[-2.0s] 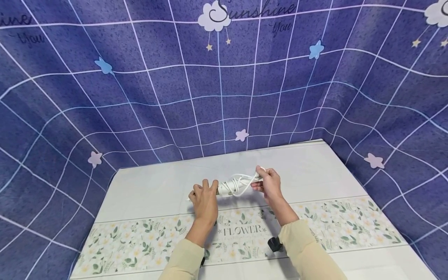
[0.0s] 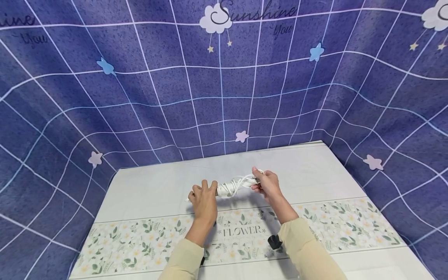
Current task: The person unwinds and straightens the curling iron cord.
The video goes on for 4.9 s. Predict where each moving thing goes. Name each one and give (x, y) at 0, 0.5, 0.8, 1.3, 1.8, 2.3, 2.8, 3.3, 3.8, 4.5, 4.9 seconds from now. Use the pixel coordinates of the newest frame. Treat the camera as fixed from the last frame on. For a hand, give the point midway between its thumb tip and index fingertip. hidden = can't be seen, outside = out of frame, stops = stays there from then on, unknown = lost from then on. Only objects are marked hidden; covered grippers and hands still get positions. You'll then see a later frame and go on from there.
white and gold curling iron with cord: (224, 189) (224, 190) (224, 189) (223, 189) (222, 188) (219, 188) (215, 185) (213, 183) (212, 184) (210, 192) (202, 194)
left hand: (208, 190) (208, 191) (209, 190) (208, 189) (206, 189) (204, 188) (201, 186) (198, 185) (198, 186) (195, 192) (187, 194)
right hand: (251, 172) (249, 172) (250, 172) (251, 173) (249, 172) (249, 172) (246, 174) (249, 173) (254, 171) (272, 159) (278, 159)

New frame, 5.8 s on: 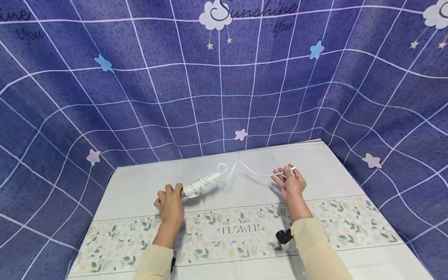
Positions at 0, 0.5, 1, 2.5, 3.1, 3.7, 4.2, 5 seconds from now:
white and gold curling iron with cord: (190, 190) (187, 189) (187, 189) (188, 188) (188, 188) (191, 187) (194, 189) (198, 193)
left hand: (175, 192) (172, 193) (173, 192) (173, 192) (173, 192) (177, 191) (180, 193) (185, 196)
right hand: (283, 165) (282, 169) (283, 174) (279, 174) (274, 172) (254, 173) (239, 175) (234, 172)

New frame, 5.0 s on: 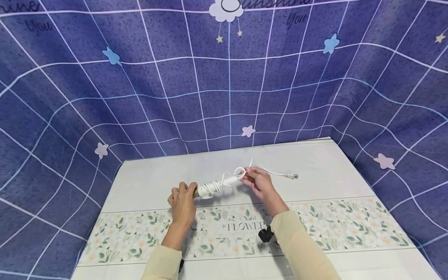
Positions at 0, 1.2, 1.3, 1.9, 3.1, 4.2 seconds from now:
white and gold curling iron with cord: (204, 190) (191, 192) (189, 193) (175, 193) (169, 191) (170, 190)
left hand: (191, 192) (177, 195) (174, 196) (161, 196) (154, 198) (155, 195)
right hand: (241, 169) (271, 155) (274, 154) (276, 156) (262, 168) (259, 174)

